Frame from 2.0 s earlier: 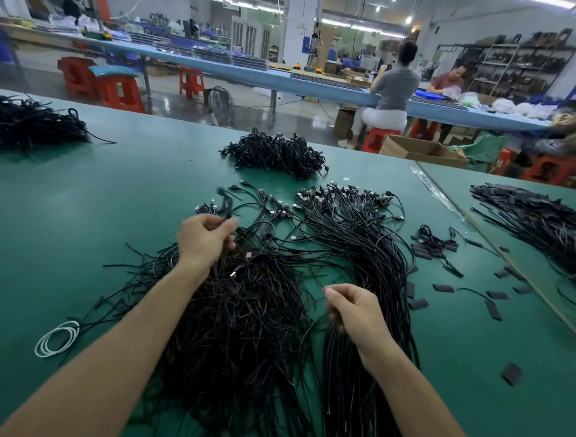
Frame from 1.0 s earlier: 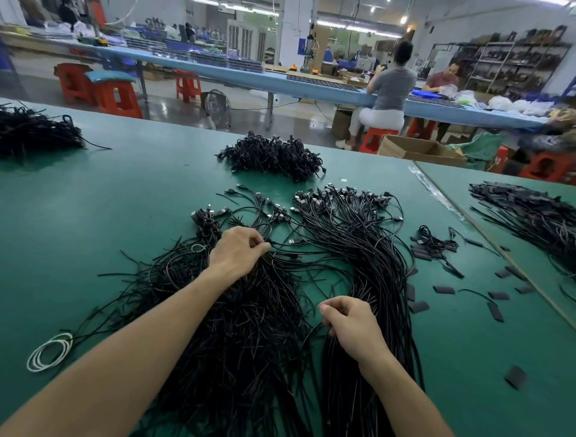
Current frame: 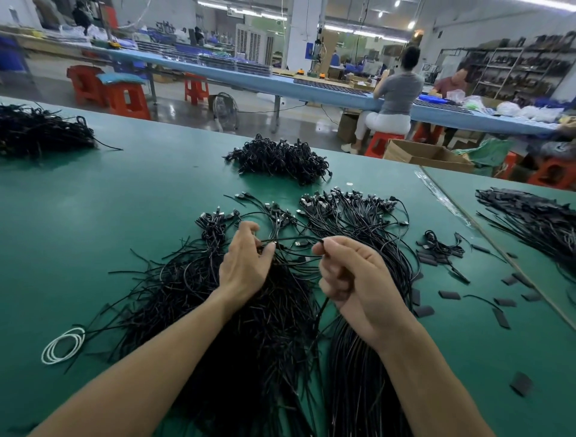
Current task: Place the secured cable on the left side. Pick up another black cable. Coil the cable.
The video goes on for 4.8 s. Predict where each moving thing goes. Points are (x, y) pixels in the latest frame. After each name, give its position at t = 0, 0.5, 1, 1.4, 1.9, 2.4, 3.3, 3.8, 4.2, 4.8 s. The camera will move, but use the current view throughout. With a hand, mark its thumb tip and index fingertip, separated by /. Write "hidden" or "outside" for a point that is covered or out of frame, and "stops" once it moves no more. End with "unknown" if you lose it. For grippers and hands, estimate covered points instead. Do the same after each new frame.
black USB cable: (295, 240) (329, 235) (299, 205) (360, 242) (379, 276) (339, 264) (297, 288) (313, 279) (288, 288) (299, 295)
left hand: (274, 240)/(258, 229) (284, 236)/(262, 248) (305, 133)/(310, 158) (341, 244)/(327, 269) (363, 345)/(375, 331) (336, 261)/(320, 241) (306, 217)/(312, 253) (315, 270)/(323, 299) (308, 234)/(322, 272) (312, 263)/(328, 307)
right hand: (321, 242)/(312, 254) (384, 226)/(368, 235) (332, 250)/(328, 257) (405, 237)/(391, 244) (398, 228)/(391, 215) (352, 255)/(342, 259) (312, 273)/(307, 293) (322, 275)/(329, 284) (319, 264)/(309, 279) (312, 270)/(319, 275)

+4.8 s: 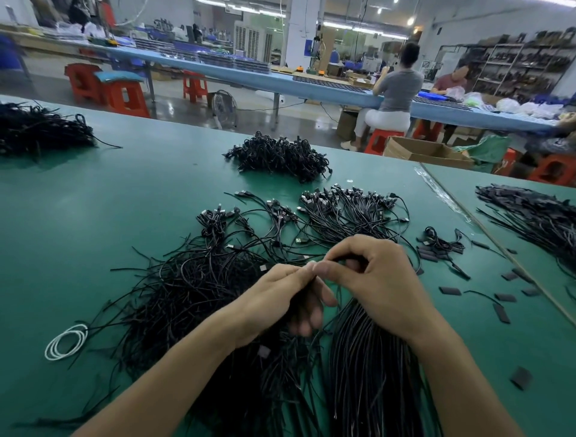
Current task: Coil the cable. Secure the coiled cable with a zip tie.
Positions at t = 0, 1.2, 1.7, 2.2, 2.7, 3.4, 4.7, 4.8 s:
black USB cable: (301, 290) (293, 294) (299, 299) (261, 258) (262, 254) (295, 270) (294, 313) (286, 332)
black twist tie: hidden hidden hidden hidden (278, 324) (314, 254) hidden hidden
left hand: (314, 259)/(330, 302) (320, 261)/(297, 302) (306, 263)/(323, 288) (260, 225)/(272, 265) (253, 222)/(272, 262) (294, 244)/(313, 278) (304, 245)/(304, 304) (343, 313)/(319, 314)
right hand: (314, 265)/(322, 270) (309, 283)/(316, 282) (302, 274)/(309, 277) (286, 284)/(291, 284) (276, 319)/(280, 325) (320, 242)/(317, 251) (301, 289)/(305, 295) (302, 297)/(303, 302)

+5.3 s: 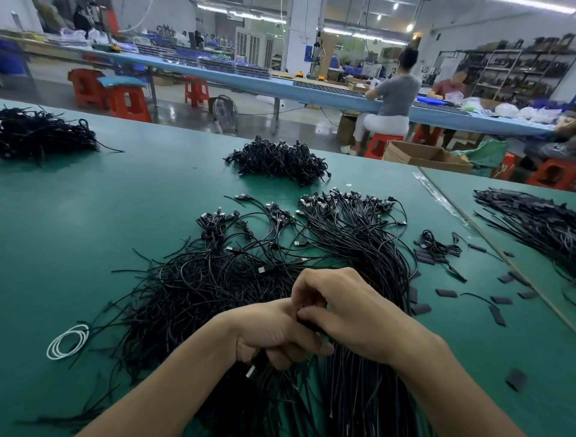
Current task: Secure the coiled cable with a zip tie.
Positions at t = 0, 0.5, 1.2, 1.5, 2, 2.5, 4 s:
black USB cable: (301, 326) (292, 330) (299, 283) (307, 283) (306, 274) (295, 287) (294, 293)
black twist tie: hidden hidden (306, 278) (312, 278) (314, 279) (303, 285) (306, 289)
left hand: (328, 353)/(320, 343) (313, 321)/(317, 309) (296, 238)/(323, 267) (317, 266)/(325, 251) (307, 278)/(299, 277) (274, 241)/(305, 260) (302, 302)/(308, 279)
right hand: (296, 309)/(293, 308) (307, 296)/(304, 298) (301, 285)/(316, 286) (308, 280)/(327, 282) (315, 281)/(330, 280) (301, 289)/(315, 293) (308, 294)/(314, 289)

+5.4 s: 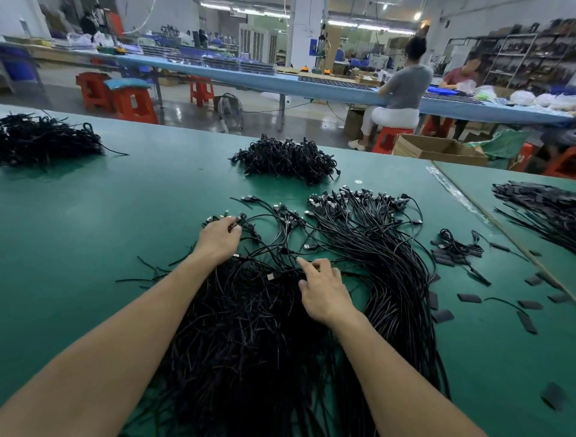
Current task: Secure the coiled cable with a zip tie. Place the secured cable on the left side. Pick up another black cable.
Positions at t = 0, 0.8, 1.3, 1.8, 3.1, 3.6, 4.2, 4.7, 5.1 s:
black USB cable: hidden (309, 260) (356, 182) (318, 263) (287, 274) (279, 276) (303, 295) (293, 279) (306, 318)
left hand: (237, 224)/(234, 216) (272, 214)/(252, 245) (249, 241)/(243, 265) (254, 237)/(262, 261) (291, 244)/(312, 256) (294, 233)/(291, 276) (312, 262)/(317, 315) (299, 234)/(318, 227) (321, 279)/(321, 323)
right hand: (301, 279)/(296, 257) (338, 275)/(348, 285) (378, 177)/(384, 220) (353, 266)/(371, 245) (295, 295)/(297, 320) (315, 263)/(308, 286) (310, 266)/(315, 275) (303, 309)/(293, 324) (305, 312)/(311, 321)

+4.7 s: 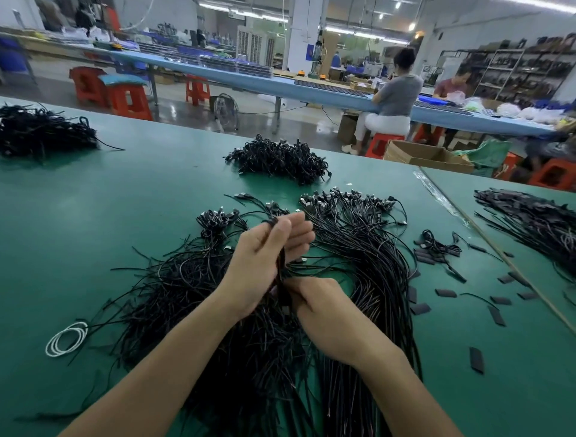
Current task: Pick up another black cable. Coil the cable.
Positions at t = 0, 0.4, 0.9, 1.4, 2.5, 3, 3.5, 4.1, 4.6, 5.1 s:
black USB cable: (281, 266) (292, 301) (280, 299) (276, 287) (263, 267) (288, 273) (281, 276) (272, 311) (278, 314) (284, 320)
black twist tie: hidden hidden hidden hidden (300, 288) (301, 246) (287, 254) hidden hidden hidden
left hand: (287, 225)/(306, 219) (307, 267)/(305, 306) (305, 256)/(280, 292) (283, 249)/(295, 284) (260, 243)/(275, 281) (290, 257)/(305, 262) (272, 241)/(309, 238) (287, 265)/(285, 293) (314, 334)/(303, 319) (309, 350)/(304, 334)
right hand: (290, 294)/(280, 308) (291, 295)/(296, 303) (297, 274)/(303, 275) (287, 253)/(291, 260) (302, 285)/(300, 293) (305, 248)/(306, 246) (293, 265)/(292, 264) (286, 299)/(280, 298) (280, 297)/(281, 301) (282, 303)/(276, 304)

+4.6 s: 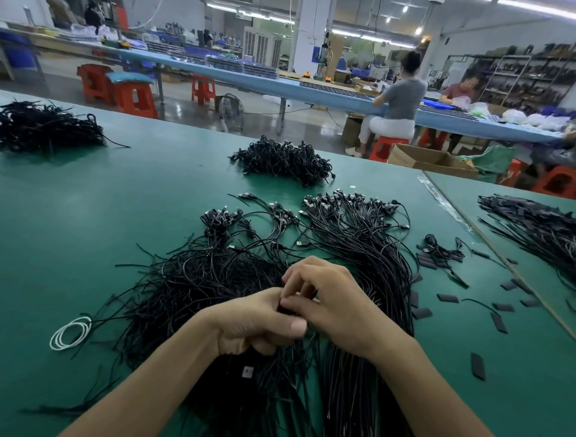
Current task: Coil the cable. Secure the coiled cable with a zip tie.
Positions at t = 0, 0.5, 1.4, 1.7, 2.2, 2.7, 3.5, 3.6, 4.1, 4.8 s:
black USB cable: (281, 314) (287, 320) (309, 261) (299, 264) (306, 272) (298, 277) (297, 273) (295, 273) (304, 276) (283, 269)
black twist tie: hidden hidden (316, 265) (306, 274) (314, 271) (304, 282) (305, 280) (300, 281) (310, 276) (295, 283)
left hand: (317, 335)/(306, 320) (311, 351)/(306, 335) (316, 273)/(308, 269) (279, 258)/(302, 253) (324, 287)/(297, 271) (284, 244)/(296, 256) (279, 264)/(287, 251) (283, 249)/(290, 249) (316, 302)/(287, 280) (293, 272)/(285, 254)
right hand: (283, 298)/(285, 301) (285, 303)/(280, 304) (317, 266)/(331, 265) (308, 277)/(327, 278) (314, 268)/(335, 273) (303, 284)/(328, 281) (308, 282)/(331, 285) (302, 284)/(326, 287) (311, 276)/(336, 281) (297, 287)/(312, 289)

